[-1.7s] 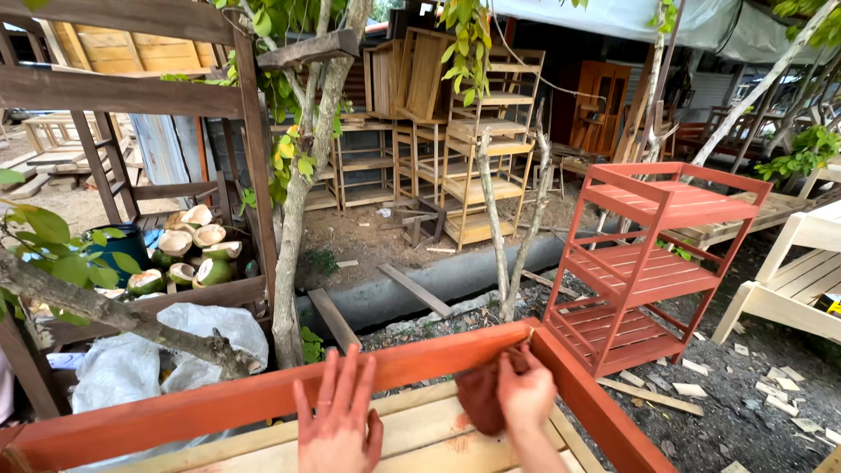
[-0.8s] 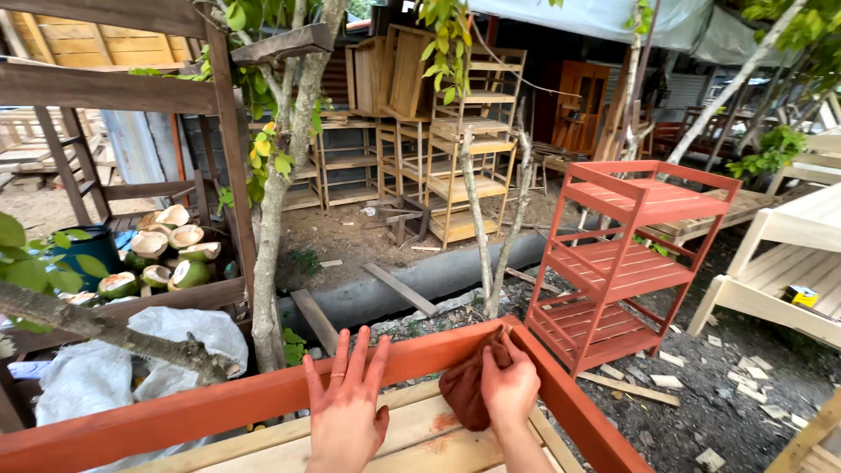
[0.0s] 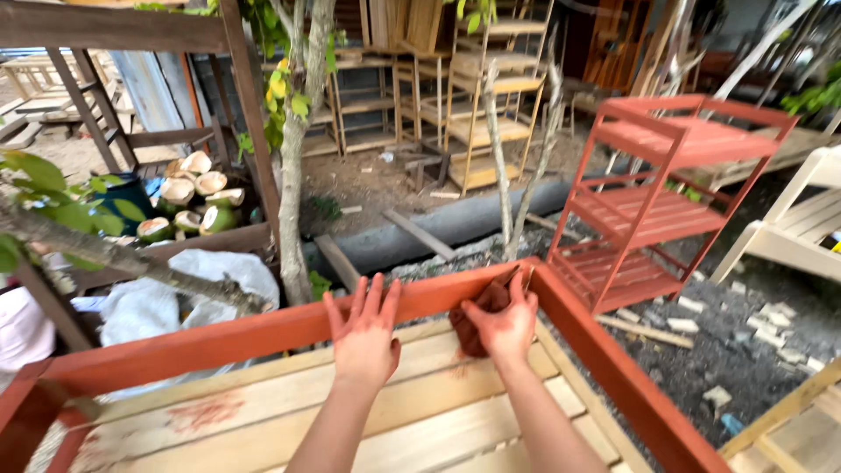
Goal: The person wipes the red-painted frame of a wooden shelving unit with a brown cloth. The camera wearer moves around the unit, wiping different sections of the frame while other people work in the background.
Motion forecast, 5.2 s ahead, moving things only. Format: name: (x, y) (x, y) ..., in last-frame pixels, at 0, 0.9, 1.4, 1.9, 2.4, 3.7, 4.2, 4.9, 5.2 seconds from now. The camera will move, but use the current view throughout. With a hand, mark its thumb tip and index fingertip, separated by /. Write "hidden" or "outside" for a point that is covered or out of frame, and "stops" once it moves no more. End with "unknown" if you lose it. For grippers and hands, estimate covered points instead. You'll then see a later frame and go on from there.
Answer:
brown cloth: (474, 317) (478, 320) (483, 321) (496, 311) (494, 304) (486, 316) (487, 321) (490, 327) (488, 332)
right hand: (463, 306)/(515, 271) (467, 307)/(516, 270) (488, 297)/(525, 274) (485, 295)/(519, 273) (509, 283)/(532, 272) (499, 284)/(530, 256) (503, 284)/(521, 257) (507, 297)/(530, 270) (507, 302)/(519, 293)

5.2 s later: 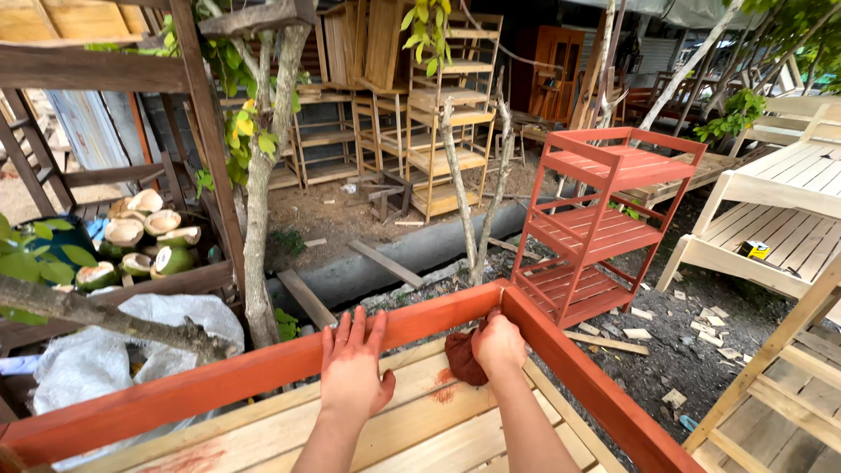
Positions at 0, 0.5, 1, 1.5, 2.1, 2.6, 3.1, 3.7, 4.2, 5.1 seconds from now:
brown cloth: (464, 355) (462, 360) (479, 312) (432, 325) (259, 379) (206, 413) (321, 375) (423, 327) (344, 345) (171, 387)
left hand: (387, 375)/(380, 308) (363, 364)/(366, 298) (302, 384)/(290, 327) (282, 401)/(266, 345) (166, 470)/(150, 394) (233, 453)/(117, 416) (303, 425)/(317, 378) (321, 391)/(297, 378) (301, 393)/(286, 377) (187, 439)/(204, 414)
right hand: (479, 323)/(490, 314) (475, 320)/(486, 301) (468, 308)/(502, 288) (408, 321)/(427, 305) (192, 402)/(222, 358) (184, 419)/(183, 374) (349, 362)/(350, 333) (396, 332)/(418, 324) (363, 325)/(360, 313) (198, 406)/(210, 361)

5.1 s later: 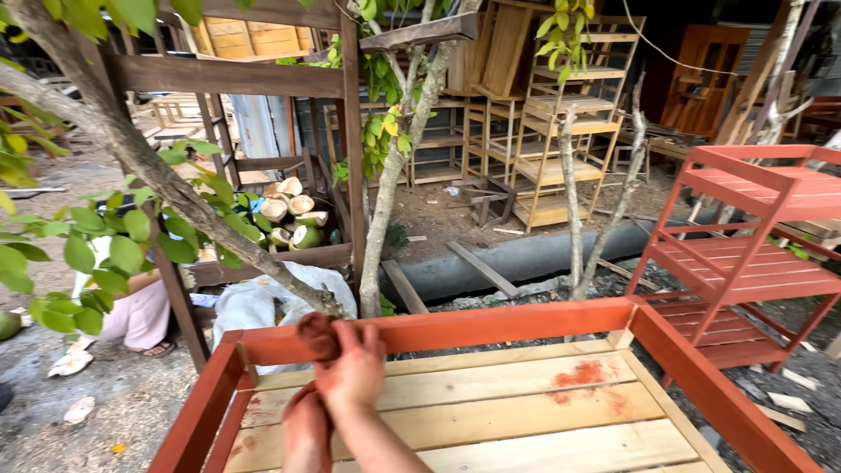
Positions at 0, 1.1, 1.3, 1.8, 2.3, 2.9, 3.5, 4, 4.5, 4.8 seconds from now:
brown cloth: (319, 336) (582, 336) (516, 339) (350, 349) (464, 327) (279, 338) (265, 345) (322, 397) (326, 386) (322, 407)
left hand: (322, 383)/(333, 367) (394, 369)/(384, 356) (384, 373)/(373, 360) (295, 400)/(288, 388) (332, 377)/(327, 361) (271, 424)/(278, 407) (279, 420)/(288, 407) (299, 381)/(308, 378) (296, 389)/(325, 376) (287, 387)/(310, 381)
right hand: (335, 357)/(349, 322) (561, 323)/(590, 310) (508, 330)/(535, 318) (346, 345)/(373, 326) (432, 328)/(451, 321) (284, 351)/(307, 319) (272, 371)/(279, 341) (321, 349)/(322, 359) (323, 317)/(302, 325) (287, 340)/(272, 347)

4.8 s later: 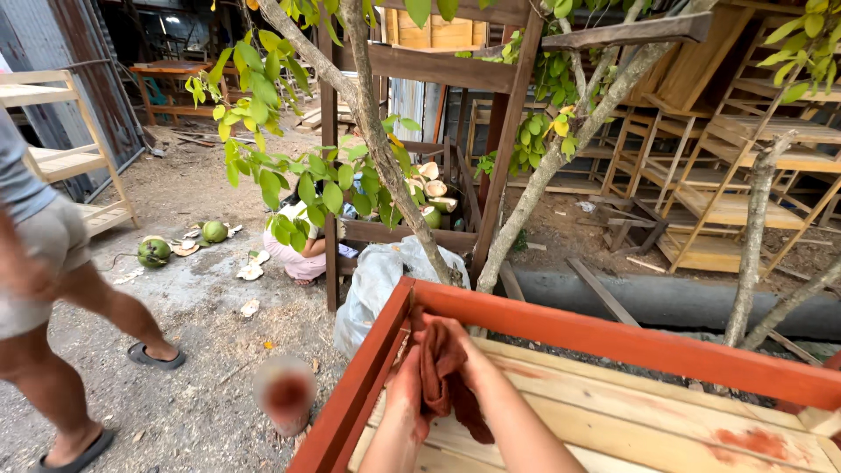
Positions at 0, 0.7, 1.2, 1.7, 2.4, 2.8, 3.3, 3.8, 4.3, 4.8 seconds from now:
brown cloth: (443, 369) (433, 361) (433, 356) (428, 363) (437, 326) (444, 375) (439, 362) (461, 345) (522, 352) (453, 364)
left hand: (419, 342)/(435, 343) (406, 344)/(414, 338) (409, 345)/(415, 335) (406, 349)/(416, 341) (414, 323)/(416, 314) (423, 367)/(429, 356) (416, 350)/(420, 344) (451, 345)/(449, 345) (506, 354)/(513, 349) (439, 368)/(456, 358)
right hand: (428, 302)/(414, 304) (409, 307)/(407, 309) (412, 307)/(408, 315) (412, 310)/(412, 313) (424, 281)/(421, 272) (409, 327)/(411, 321) (432, 299)/(437, 296) (452, 281)/(455, 278) (522, 305)/(529, 297) (474, 336)/(486, 306)

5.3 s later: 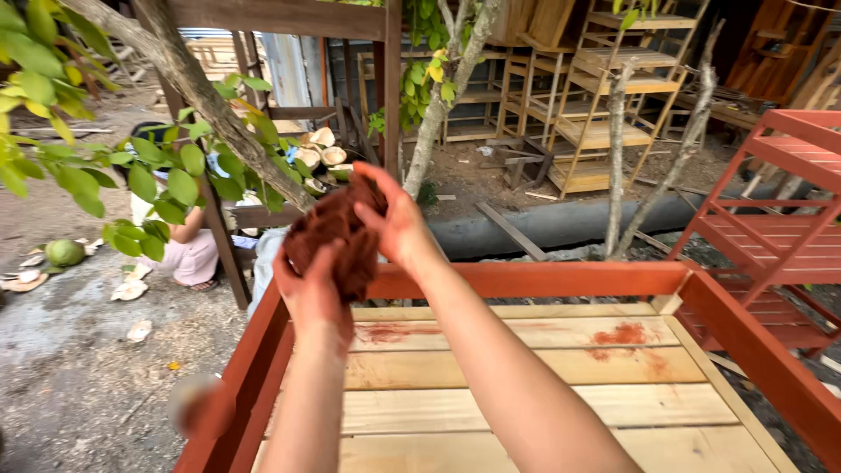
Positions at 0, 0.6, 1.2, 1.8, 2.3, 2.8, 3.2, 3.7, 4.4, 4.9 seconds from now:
brown cloth: (338, 238) (300, 240) (300, 244) (402, 264) (563, 262) (678, 250) (736, 267) (628, 269) (450, 412) (489, 440)
left hand: (334, 244)/(295, 229) (278, 230)/(315, 245) (295, 260)/(288, 271) (350, 308)/(351, 299) (477, 315)/(483, 309) (522, 312)/(528, 307) (561, 308)/(566, 305) (549, 328)/(533, 305) (420, 375)/(403, 363) (452, 397)/(428, 377)
right hand: (350, 213)/(344, 171) (279, 273)/(268, 226) (301, 307)/(286, 259) (421, 305)/(392, 256) (580, 307)/(544, 252) (707, 299)/(696, 278) (747, 301)/(712, 259) (632, 280)/(589, 252) (465, 405)/(454, 371) (550, 452)/(528, 440)

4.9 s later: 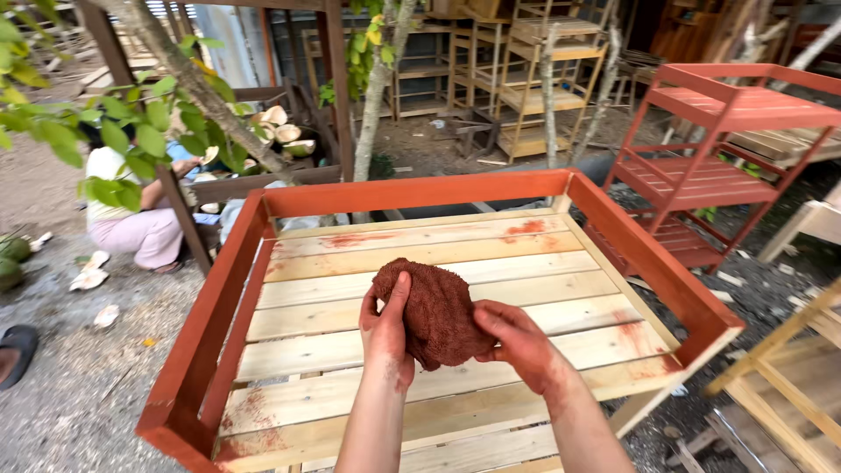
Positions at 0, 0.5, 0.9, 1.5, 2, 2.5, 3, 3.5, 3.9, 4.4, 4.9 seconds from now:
brown cloth: (434, 313) (516, 345) (678, 380) (640, 396) (623, 387) (597, 374) (602, 391) (618, 390) (591, 348) (585, 325) (600, 329)
left hand: (400, 276)/(385, 278) (483, 300)/(466, 303) (669, 362)/(636, 345) (611, 375)/(656, 400) (596, 364)/(638, 375) (560, 371)/(587, 359) (550, 377)/(588, 380) (583, 392)/(596, 371) (607, 356)/(585, 359) (597, 343)/(552, 347) (614, 323)/(593, 335)
right hand: (478, 314)/(464, 314) (590, 320)/(556, 309) (713, 355)/(676, 334) (644, 334)/(631, 330) (569, 340)/(562, 329) (560, 346)/(564, 324) (560, 349)/(547, 335) (577, 355)/(573, 350) (574, 301)/(570, 311) (577, 272)/(567, 288) (575, 287)/(553, 272)

